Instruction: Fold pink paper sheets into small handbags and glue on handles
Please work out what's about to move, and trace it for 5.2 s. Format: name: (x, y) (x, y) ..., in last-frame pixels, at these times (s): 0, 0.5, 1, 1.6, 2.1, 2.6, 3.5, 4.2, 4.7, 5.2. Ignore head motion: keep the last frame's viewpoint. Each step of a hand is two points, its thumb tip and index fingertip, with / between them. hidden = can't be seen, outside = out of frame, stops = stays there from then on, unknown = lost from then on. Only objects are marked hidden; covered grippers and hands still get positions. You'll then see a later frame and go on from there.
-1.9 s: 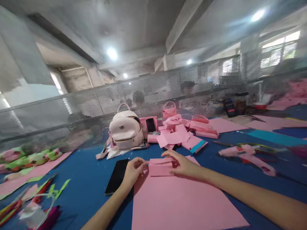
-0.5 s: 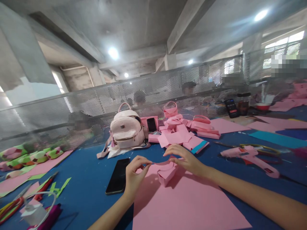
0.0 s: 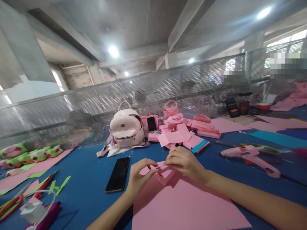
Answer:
left hand: (159, 169)/(158, 167) (159, 173)/(159, 172) (158, 173)/(158, 175) (157, 173)/(158, 177) (160, 173)/(160, 174) (160, 173)/(162, 173) (154, 166)/(158, 166) (159, 166)/(160, 168) (157, 161)/(156, 165) (157, 163)/(155, 169)
right hand: (167, 166)/(164, 166) (166, 166)/(165, 168) (166, 168)/(164, 170) (165, 169)/(163, 171) (165, 166)/(163, 169) (165, 165)/(164, 168) (163, 173)/(158, 160) (163, 161)/(162, 164) (160, 170)/(157, 156) (163, 155)/(163, 159)

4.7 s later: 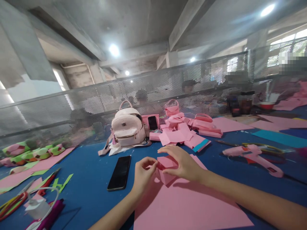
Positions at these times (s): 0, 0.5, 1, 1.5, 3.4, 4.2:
folded pink paper handbag: (167, 171) (172, 174) (171, 174) (172, 173) (176, 183) (172, 189)
left hand: (159, 160)/(158, 164) (159, 162)/(157, 167) (158, 162)/(157, 166) (159, 163)/(158, 165) (187, 212)/(200, 208) (164, 196)/(166, 190)
right hand: (162, 169)/(159, 154) (165, 153)/(164, 158) (159, 163)/(161, 162) (161, 163)/(163, 164) (163, 161)/(164, 166) (175, 178)/(167, 173)

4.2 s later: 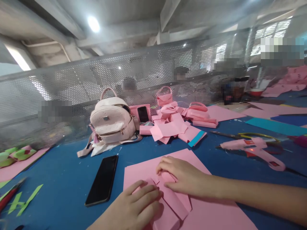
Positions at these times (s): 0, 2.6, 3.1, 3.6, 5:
folded pink paper handbag: (167, 201) (162, 194) (161, 193) (163, 194) (162, 195)
pink hot glue gun: (252, 147) (173, 163) (168, 154) (164, 165) (162, 165)
left hand: (158, 220)/(160, 204) (151, 192)/(159, 187) (150, 192)/(161, 189) (152, 192)/(153, 187) (151, 191)/(155, 187)
right hand: (170, 183)/(160, 177) (167, 164)/(174, 166) (160, 155)/(171, 159) (161, 165)/(176, 163) (159, 163)/(173, 166)

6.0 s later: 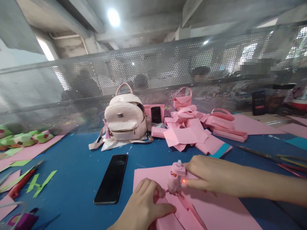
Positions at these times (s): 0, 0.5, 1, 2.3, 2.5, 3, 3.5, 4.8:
folded pink paper handbag: (177, 213) (178, 213) (177, 213) (178, 215) (178, 214) (178, 214) (177, 214) (180, 223)
left hand: (163, 208)/(174, 207) (163, 207)/(175, 209) (164, 209)/(174, 209) (164, 208)/(177, 206) (164, 208)/(175, 209) (164, 207)/(177, 209) (164, 206)/(174, 207) (151, 216)/(183, 213)

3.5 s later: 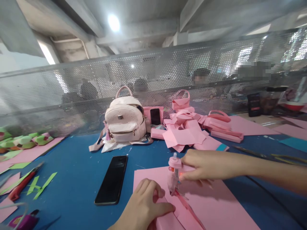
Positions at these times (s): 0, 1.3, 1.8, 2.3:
folded pink paper handbag: (177, 213) (179, 222) stops
left hand: (163, 206)/(173, 207) (151, 215)/(182, 211) (151, 214)/(181, 209) (150, 214)/(180, 209)

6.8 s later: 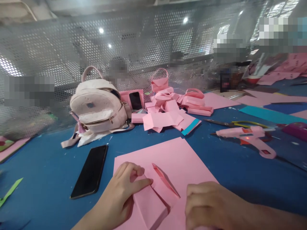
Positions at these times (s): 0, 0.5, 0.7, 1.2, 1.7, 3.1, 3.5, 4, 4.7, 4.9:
folded pink paper handbag: (154, 195) (155, 196) (154, 196) (154, 197) (154, 199) (152, 178) (152, 178) (153, 180) (153, 182) (154, 183)
left hand: (127, 190)/(155, 181) (126, 191)/(154, 182) (126, 191)/(154, 182) (121, 199)/(153, 180) (146, 179)/(167, 164) (155, 155)/(146, 166) (152, 152)/(140, 163) (152, 152)/(140, 161) stops
right hand: outside outside (192, 221)/(190, 228) (195, 227)/outside (194, 216)/(187, 222) (177, 175)/(183, 172) (179, 170)/(176, 164) (177, 171)/(178, 156) (173, 173)/(181, 160) (171, 174)/(179, 164)

